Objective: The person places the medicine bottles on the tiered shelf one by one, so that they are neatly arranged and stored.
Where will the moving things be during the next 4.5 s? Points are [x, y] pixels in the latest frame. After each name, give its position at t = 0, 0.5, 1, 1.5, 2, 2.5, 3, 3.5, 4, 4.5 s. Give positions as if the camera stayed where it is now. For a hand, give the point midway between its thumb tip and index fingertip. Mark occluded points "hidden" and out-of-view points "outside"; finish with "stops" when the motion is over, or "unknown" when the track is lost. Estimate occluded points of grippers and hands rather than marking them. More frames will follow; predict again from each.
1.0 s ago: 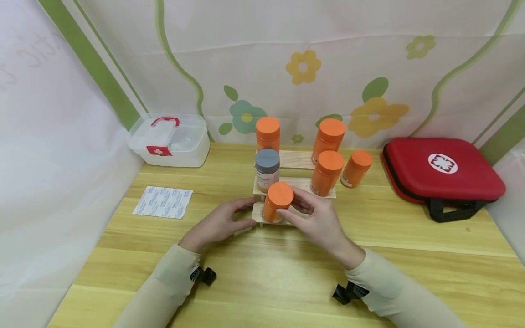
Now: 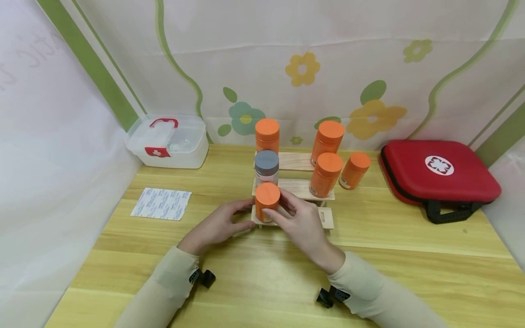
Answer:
right hand: [268, 200] [269, 203] [270, 203] [284, 205] [301, 205] [325, 207] [354, 203] [369, 190] [371, 182] [369, 172]

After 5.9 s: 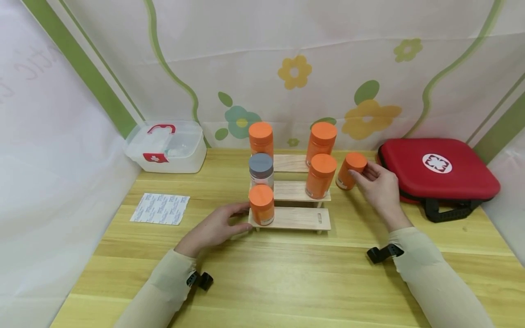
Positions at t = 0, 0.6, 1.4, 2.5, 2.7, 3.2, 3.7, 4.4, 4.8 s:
small orange medicine bottle: [351, 170] [351, 171] [356, 174] [358, 188] [358, 190] [355, 197] [345, 203] [332, 205] [325, 207]
right hand: [357, 164] [358, 165] [365, 170] [367, 186] [367, 190] [365, 198] [357, 205] [342, 207] [334, 208]

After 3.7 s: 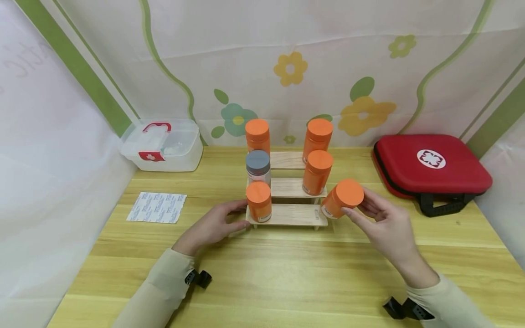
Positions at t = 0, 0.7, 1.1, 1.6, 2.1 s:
small orange medicine bottle: [342, 199] [329, 201] [322, 203] stops
right hand: [353, 201] [339, 204] [330, 205] [326, 202] [326, 202]

